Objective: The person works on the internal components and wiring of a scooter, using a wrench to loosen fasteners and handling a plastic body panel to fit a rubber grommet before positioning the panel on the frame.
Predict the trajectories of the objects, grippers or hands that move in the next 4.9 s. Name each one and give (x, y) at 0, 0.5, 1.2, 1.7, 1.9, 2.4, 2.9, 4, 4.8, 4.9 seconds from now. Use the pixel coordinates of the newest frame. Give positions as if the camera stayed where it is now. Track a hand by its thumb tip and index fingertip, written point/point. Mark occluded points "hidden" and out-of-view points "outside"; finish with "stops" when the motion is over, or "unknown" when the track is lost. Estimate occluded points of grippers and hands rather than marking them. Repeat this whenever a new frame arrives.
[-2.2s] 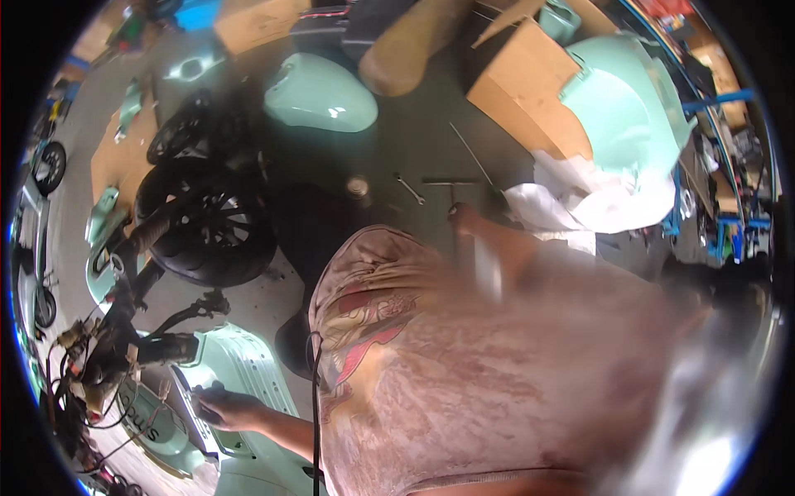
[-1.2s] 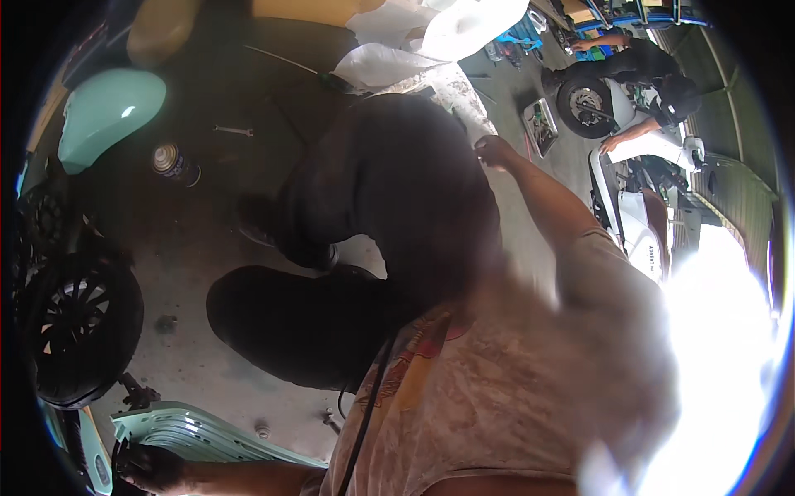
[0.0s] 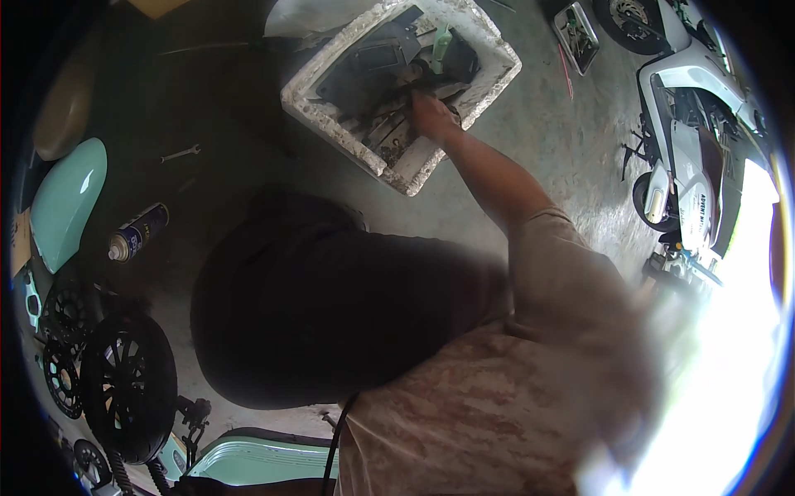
small mint-green body panel with holes: hidden hidden hidden hidden hidden (362, 319) (372, 304) (269, 429) (268, 433) (264, 434)
left hand: outside/(172, 495) (153, 471)/(142, 456) (227, 423)/(219, 411) (306, 396)/(308, 393) (354, 381)/(352, 386) (380, 340)/(382, 344) (348, 308)/(357, 322) (220, 444)/(237, 430) (212, 449)/(225, 430) (208, 453)/(217, 430)
right hand: (408, 109)/(413, 102) (396, 151)/(398, 151) (388, 97)/(391, 97) (406, 143)/(409, 133) (405, 141)/(407, 128) (404, 63)/(405, 52) (391, 19)/(392, 10) (247, 453)/(243, 440) (248, 441)/(227, 431) (239, 449)/(223, 436)

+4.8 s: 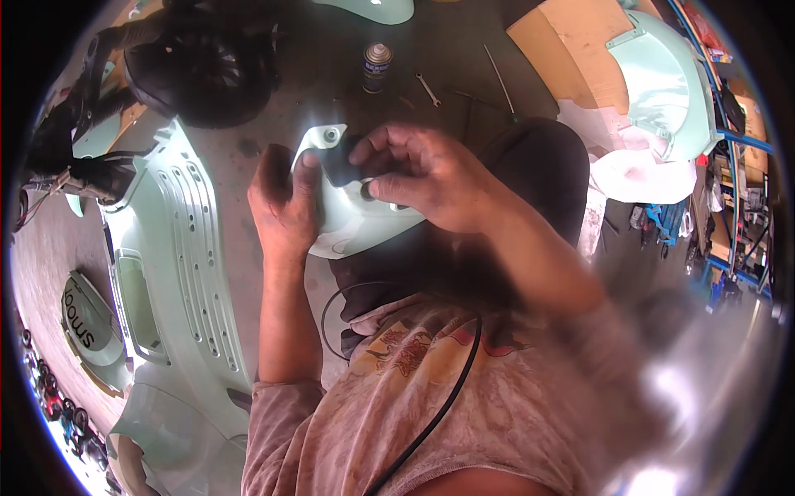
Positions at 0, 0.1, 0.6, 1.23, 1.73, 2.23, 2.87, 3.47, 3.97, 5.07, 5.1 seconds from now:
small mint-green body panel with holes: (352, 217) (359, 211) (384, 154) (437, 132) (450, 138) (451, 144) (488, 195) (489, 194) (470, 190) (461, 177) (461, 178)
small round rubber grommet: (368, 190) hidden hidden hidden hidden hidden (518, 192) hidden hidden hidden hidden
flat grey plastic cover: (537, 196) (537, 196) (537, 196) (537, 196) (537, 196) (537, 196) (537, 196) (537, 196) (537, 196) (564, 206) (567, 208)
left hand: (305, 149)/(299, 171) (307, 142)/(303, 160) (344, 79)/(356, 96) (436, 77)/(445, 94) (455, 84)/(459, 99) (459, 95)/(446, 99) (498, 160)/(488, 155) (506, 158)/(485, 159) (489, 142)/(470, 145) (483, 130)/(463, 134) (483, 130)/(463, 133)
right hand: (377, 188)/(365, 166) (393, 176)/(377, 159) (661, 225)/(666, 214) (507, 258)/(506, 255) (510, 252)/(506, 253) (507, 245)/(510, 246) (526, 194)/(520, 194) (524, 199)/(525, 196) (529, 227)/(530, 223) (543, 214)/(558, 201) (548, 216)/(565, 205)

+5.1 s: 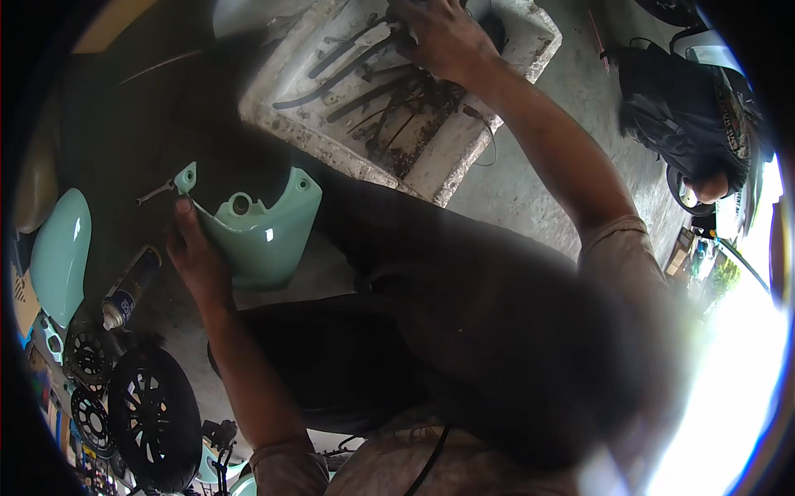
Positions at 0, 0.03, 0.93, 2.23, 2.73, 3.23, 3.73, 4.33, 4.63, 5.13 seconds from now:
small mint-green body panel with holes: (258, 242) (260, 241) (253, 255) (248, 241) (244, 252) (237, 258) (249, 251) (275, 243) (267, 246) (271, 241)
flat grey plastic cover: (404, 12) (410, 9) outside stops
black rectangular pad: (492, 31) (492, 31) (493, 31) (415, 106) stops
left hand: (180, 197)/(197, 199) (179, 198)/(195, 200) (168, 222)/(192, 224) (171, 205)/(192, 201) (164, 224)/(172, 214) (153, 235)/(171, 223) (165, 224)/(186, 212) (196, 198)/(211, 207) (193, 209)/(204, 209) (188, 204)/(203, 205)
right hand: (402, 50)/(392, 10) (411, 45)/outside (489, 15)/(495, 10) (449, 87)/(443, 82) (475, 56)/(470, 52) (449, 76)/(447, 74) (461, 47)/(462, 41) (453, 87)/(450, 79) (448, 75)/(443, 74) (452, 86)/(457, 80)

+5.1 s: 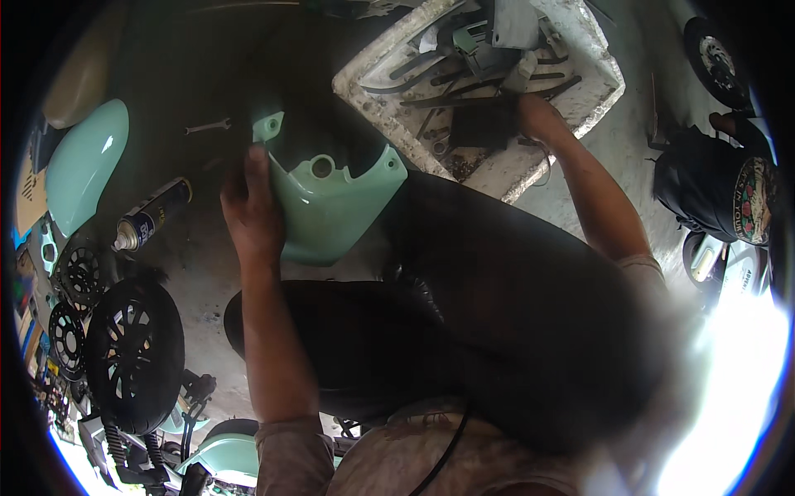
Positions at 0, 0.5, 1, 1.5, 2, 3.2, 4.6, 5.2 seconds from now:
small mint-green body panel with holes: (327, 208) (359, 214) (359, 227) (360, 235) (362, 235) (339, 218) (298, 281) (290, 235)
small round rubber grommet: hidden (374, 173) (371, 196) (372, 207) (378, 209) hidden hidden hidden
black rectangular pad: (482, 126) hidden hidden hidden hidden (471, 137) (541, 75) (541, 75)
left hand: (255, 148)/(264, 155) (308, 147)/(297, 168) (310, 159)/(294, 183) (294, 157)/(296, 184) (316, 161)/(296, 187) (292, 146)/(285, 155) (268, 188)/(302, 171) (207, 179)/(242, 157)
right hand: (512, 110)/(517, 107) (390, 172)/(391, 161) (382, 196)/(389, 177) (391, 205)/(390, 188) (388, 208)/(385, 192) (451, 134)/(451, 116) (344, 199)/(328, 197) (361, 159)/(346, 159)

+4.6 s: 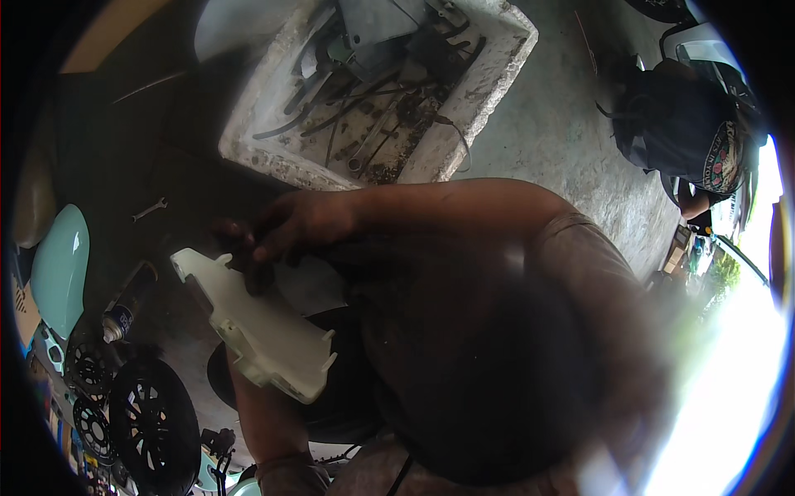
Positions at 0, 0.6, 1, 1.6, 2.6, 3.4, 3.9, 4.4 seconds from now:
small mint-green body panel with holes: (258, 329) (234, 292) (220, 308) (191, 487) outside outside outside outside
left hand: (209, 251)/(233, 228) (151, 264)/(176, 233) (126, 309)/(152, 284) outside/(160, 482) outside outside outside (178, 495)/outside
right hand: (257, 254)/(253, 250) (267, 209)/(259, 210) (213, 177)/(212, 167) outside outside outside outside outside

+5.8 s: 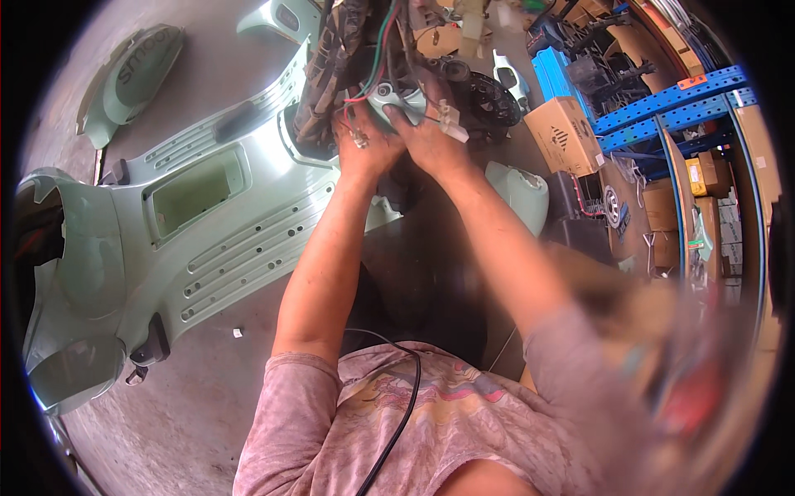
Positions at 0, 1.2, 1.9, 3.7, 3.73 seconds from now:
small mint-green body panel with holes: (395, 109) (360, 118) (349, 119) (361, 104) (361, 107)
left hand: (405, 114)/(349, 90) (329, 129)/(331, 103) (316, 107)/(324, 101) (337, 111)/(323, 99) (334, 111)/(323, 100)
right hand: (394, 110)/(416, 69) (377, 141)/(388, 117) (371, 137)/(389, 114) (398, 117)/(401, 104) (396, 120)/(400, 105)

